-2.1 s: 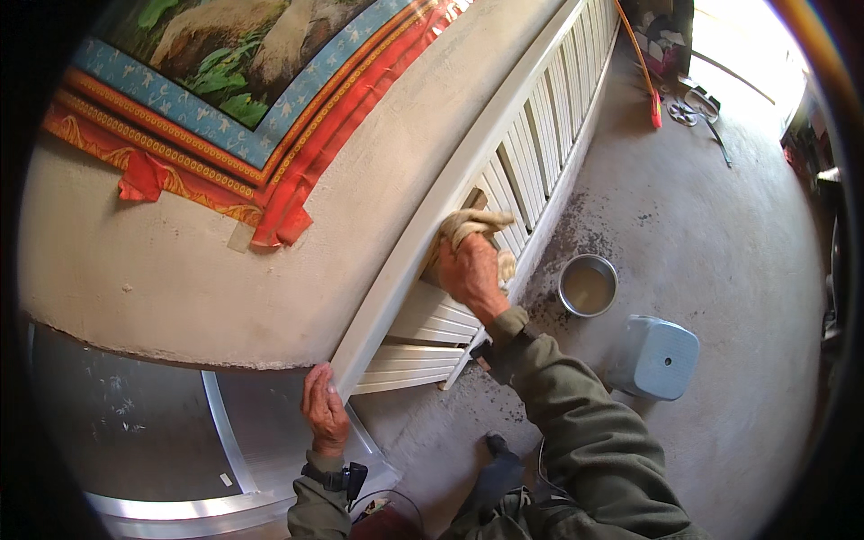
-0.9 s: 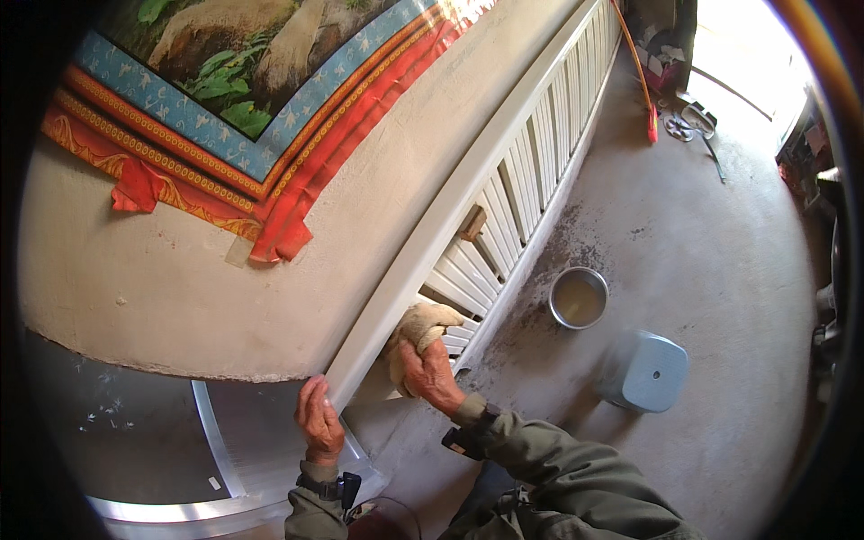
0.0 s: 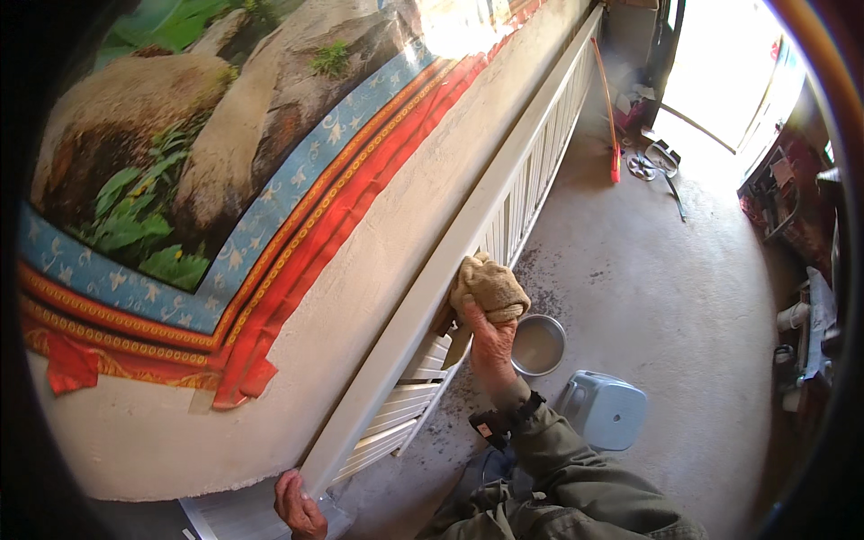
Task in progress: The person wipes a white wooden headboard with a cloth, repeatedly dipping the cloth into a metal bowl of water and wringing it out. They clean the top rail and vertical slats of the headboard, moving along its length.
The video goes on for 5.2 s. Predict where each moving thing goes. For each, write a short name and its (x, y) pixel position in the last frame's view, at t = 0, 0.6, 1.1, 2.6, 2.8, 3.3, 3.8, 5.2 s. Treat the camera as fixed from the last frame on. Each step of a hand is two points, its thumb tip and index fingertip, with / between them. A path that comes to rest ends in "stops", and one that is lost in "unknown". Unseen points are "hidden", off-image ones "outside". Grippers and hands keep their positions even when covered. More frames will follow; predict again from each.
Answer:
beige cleaning cloth: (489, 289) (536, 188) (554, 142) (557, 78) (566, 65) (549, 84) (560, 85) (575, 78)
left hand: (303, 494)/(298, 477) (353, 468)/(341, 444) (374, 437)/(347, 412) (424, 384)/(387, 358) (420, 385)/(380, 358) (411, 389)/(369, 367) (567, 225)/(554, 224) (572, 85)/(560, 78)
right hand: (467, 302)/(479, 276) (519, 179)/(523, 172) (532, 139)/(536, 132) (552, 87)/(545, 76) (558, 73)/(555, 66) (549, 101)/(541, 89) (558, 92)/(550, 90) (585, 88)/(574, 78)

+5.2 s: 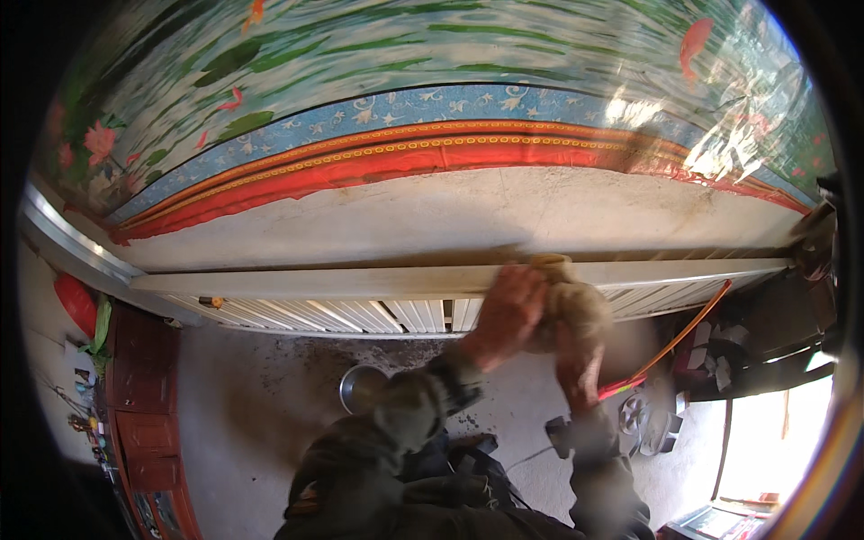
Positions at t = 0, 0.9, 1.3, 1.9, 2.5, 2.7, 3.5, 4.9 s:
beige cleaning cloth: (564, 304) (526, 288) (601, 282) (549, 274) (480, 274) (354, 274) (487, 276) (497, 277)
left hand: (540, 306)/(543, 282) (496, 301)/(494, 275) (568, 295)/(586, 265) (548, 293)/(522, 257) (488, 300)/(475, 281) (350, 298)/(335, 275) (497, 294)/(469, 283) (499, 285)/(486, 270)
right hand: (558, 325)/(568, 301) (528, 315)/(528, 289) (610, 306)/(606, 287) (547, 311)/(547, 292) (615, 275)/(614, 273) (601, 275)/(600, 275) (590, 266)/(597, 270) (598, 265)/(603, 271)

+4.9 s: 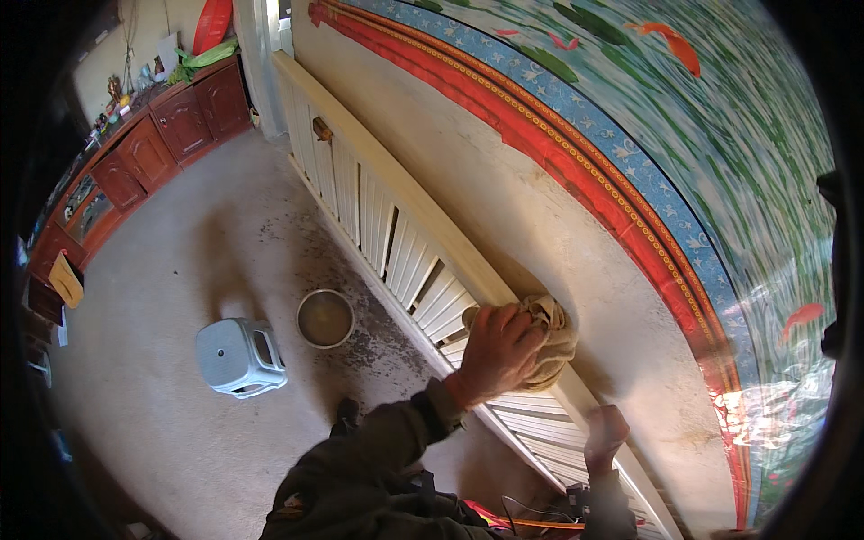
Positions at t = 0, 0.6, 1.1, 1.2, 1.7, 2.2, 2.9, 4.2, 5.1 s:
beige cleaning cloth: (543, 343) (516, 314) (525, 331) (486, 284) (491, 311) (437, 258) (469, 318) (392, 301) (368, 219)
left hand: (536, 350)/(543, 330) (498, 309)/(524, 289) (520, 323)/(530, 305) (481, 275)/(486, 256) (484, 316)/(459, 294) (451, 263)/(408, 245) (474, 320)/(474, 302) (393, 294)/(394, 285) (357, 227)/(362, 212)
right hand: (597, 410)/(594, 418) (598, 410)/(593, 419) (599, 407)/(595, 420) (601, 408)/(595, 421) (610, 409)/(605, 425) (614, 415)/(610, 429) (612, 414)/(610, 429) (624, 419)/(617, 425) (637, 420)/(635, 426)

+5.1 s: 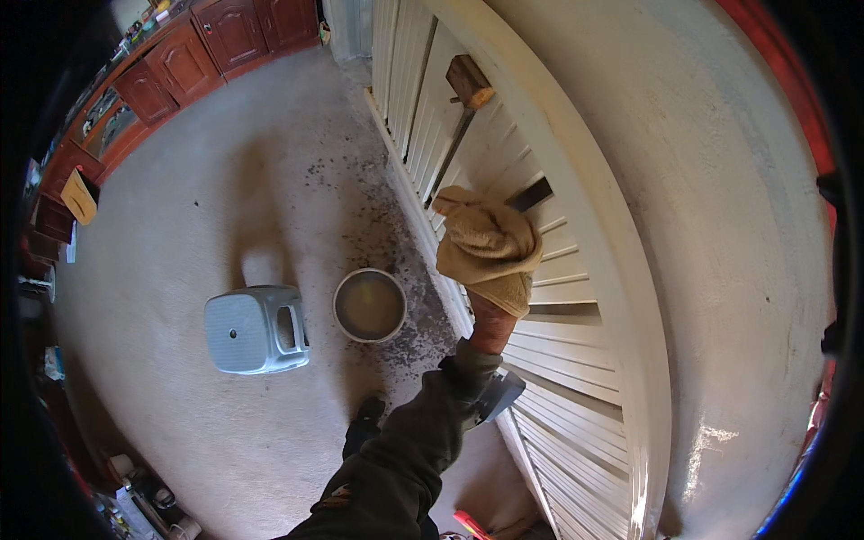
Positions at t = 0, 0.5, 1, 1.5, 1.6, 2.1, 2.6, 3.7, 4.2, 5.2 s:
beige cleaning cloth: (489, 248) (468, 223) (435, 237) (535, 288) (537, 279) (421, 206) (484, 386) (512, 443) (521, 460) (427, 428)
left hand: (472, 259)/(481, 230) (458, 223)/(464, 207) (423, 230)/(430, 213) (474, 286)/(500, 251) (482, 286)/(513, 248) (415, 200)/(413, 183) (504, 385)/(498, 369) (509, 424)/(514, 417) (517, 484)/(517, 474) (276, 318)/(267, 293)
right hand: (663, 538)/(657, 537) (667, 532)/(663, 531) (666, 539)/(663, 537) (660, 535)/(662, 533) (658, 535)/(662, 533) outside (669, 530)/(657, 539) (666, 529)/(657, 531) (522, 514)/(522, 493) (431, 435)/(433, 430)

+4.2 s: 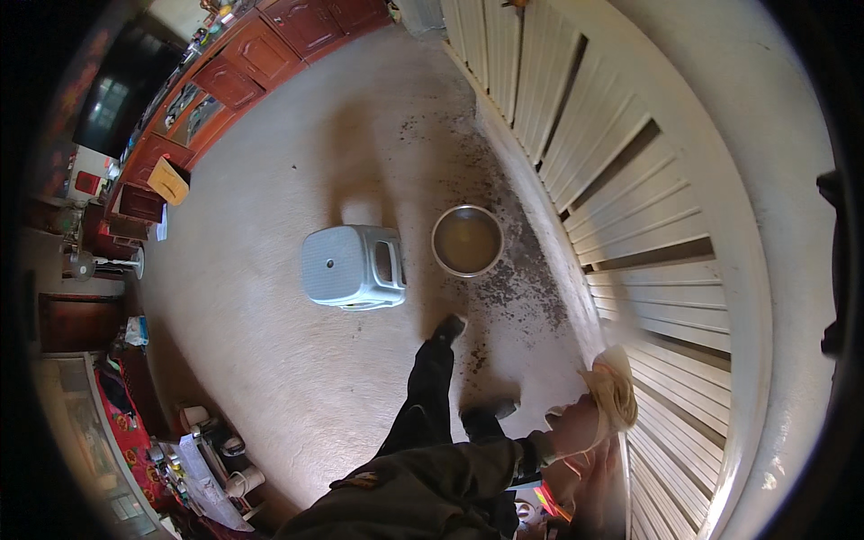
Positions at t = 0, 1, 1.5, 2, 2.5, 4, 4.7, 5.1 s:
beige cleaning cloth: (610, 391) (516, 356) (505, 361) (511, 365) (523, 342) (500, 202) (541, 119) (555, 138)
light blue plastic stool: (351, 267) (362, 246) (369, 274) (388, 332) (450, 367) hidden hidden hidden
left hand: (603, 424)/(604, 411) (373, 252)/(366, 229) (358, 289)/(349, 268) (371, 361)/(362, 357) (389, 350)/(383, 349) (493, 199)/(495, 175) (537, 125)/(528, 96) (564, 154)/(549, 123)
right hand: (604, 453)/(607, 433) (520, 361)/(522, 359) (511, 366)/(514, 362) (515, 369)/(517, 365) (523, 348)/(527, 342) (549, 326)/(559, 322) (561, 383)/(568, 375) (559, 381)/(562, 375)

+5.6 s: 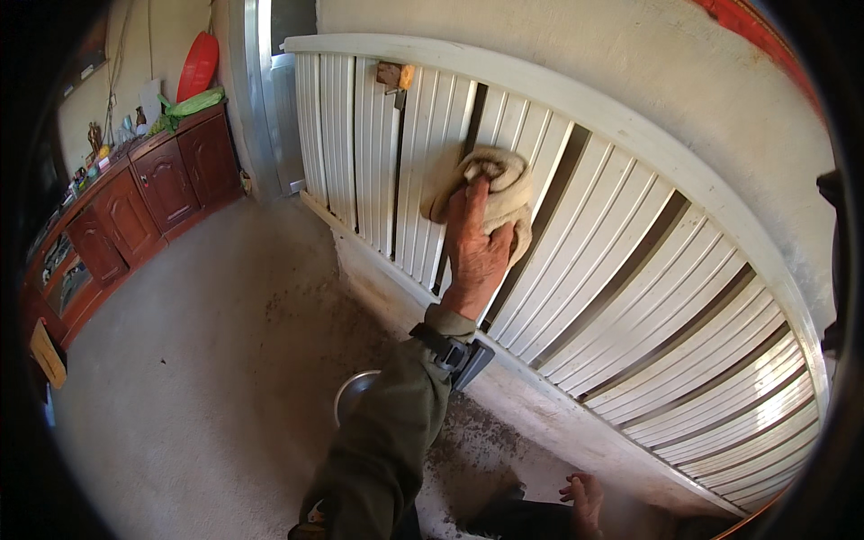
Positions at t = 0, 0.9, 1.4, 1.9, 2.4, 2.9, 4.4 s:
beige cleaning cloth: (491, 197) (478, 299) (506, 220) (529, 285) (513, 332) (614, 226) (628, 184)
left hand: (500, 231)/(479, 191) (495, 308)/(478, 281) (525, 248)/(500, 204) (535, 294)/(534, 258) (526, 325)/(525, 295) (631, 223)/(629, 183) (621, 158)/(623, 118)
right hand: (573, 480)/(569, 477) (584, 484)/(578, 484) (588, 485)/(582, 485) (585, 486)/(579, 486) (583, 487)/(580, 486) (584, 486)/(580, 484) (590, 493)/(586, 491)

